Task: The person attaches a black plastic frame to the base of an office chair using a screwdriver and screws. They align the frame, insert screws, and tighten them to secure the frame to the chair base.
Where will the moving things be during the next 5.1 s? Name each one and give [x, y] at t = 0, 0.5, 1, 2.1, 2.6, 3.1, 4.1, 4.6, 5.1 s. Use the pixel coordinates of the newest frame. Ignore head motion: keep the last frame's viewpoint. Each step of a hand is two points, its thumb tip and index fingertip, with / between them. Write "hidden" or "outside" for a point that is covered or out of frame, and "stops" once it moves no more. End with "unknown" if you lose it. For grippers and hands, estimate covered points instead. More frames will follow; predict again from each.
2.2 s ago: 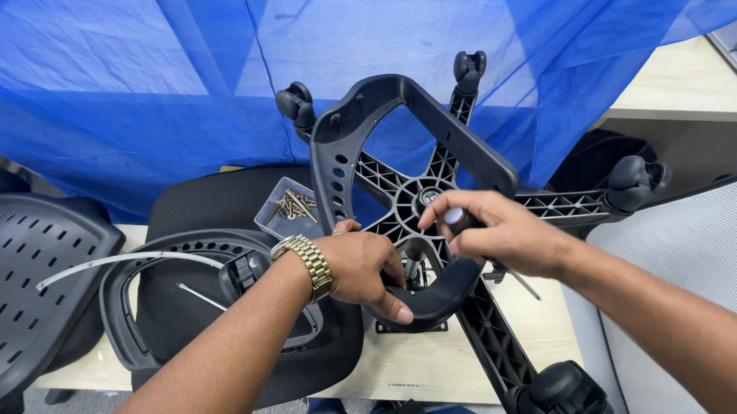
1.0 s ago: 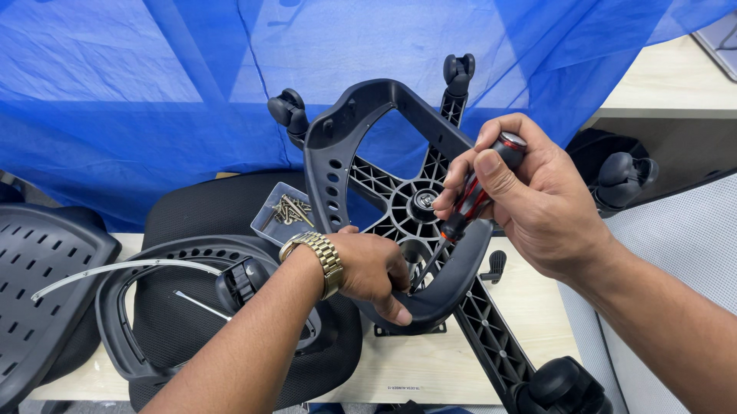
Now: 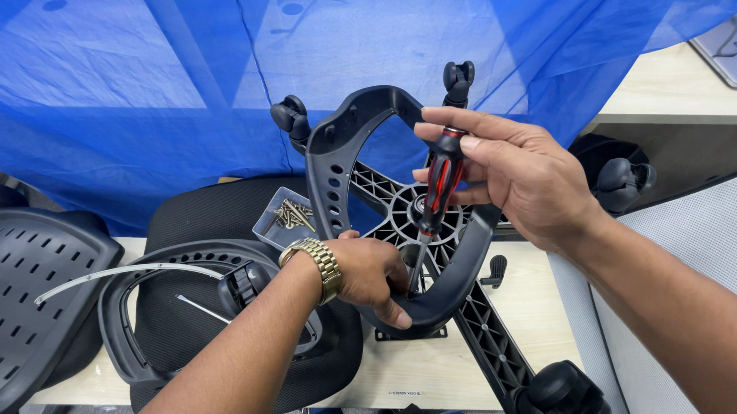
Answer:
right hand: [462, 138]/[429, 114] [457, 135]/[428, 120] [449, 134]/[426, 128] [449, 137]/[438, 137] [431, 146]/[424, 141] [429, 147]/[422, 140] [439, 145]/[410, 129] [439, 143]/[435, 144] [440, 144]/[432, 144]

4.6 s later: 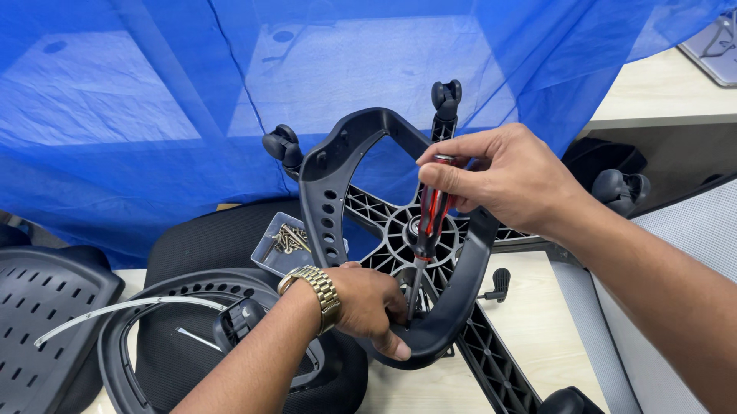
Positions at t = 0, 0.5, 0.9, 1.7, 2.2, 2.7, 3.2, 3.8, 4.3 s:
red and black screwdriver: [428, 232] [430, 230] [417, 237] [417, 233] [412, 236] [415, 232] [418, 233] [424, 232] [416, 230]
right hand: [425, 169]/[423, 168] [425, 171]/[419, 168] [425, 186]/[401, 168] [398, 185]/[401, 169] [394, 193]/[394, 173] [410, 188]/[386, 144] [414, 197]/[403, 165] [415, 191]/[414, 167] [422, 184]/[399, 148]

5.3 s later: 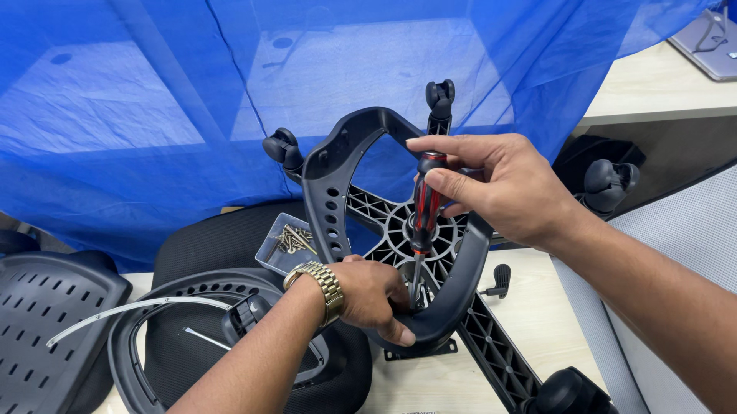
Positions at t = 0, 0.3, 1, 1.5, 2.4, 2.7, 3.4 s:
left hand: [408, 346]/[400, 317] [409, 346]/[402, 317] [410, 344]/[403, 311] [410, 332]/[406, 314] [393, 308]/[404, 308] [390, 308]/[407, 309] [403, 322]/[410, 314]
right hand: [431, 178]/[414, 150] [418, 174]/[407, 157] [411, 178]/[395, 150] [416, 190]/[413, 166] [407, 197]/[395, 170] [407, 196]/[409, 175] [413, 195]/[400, 173]

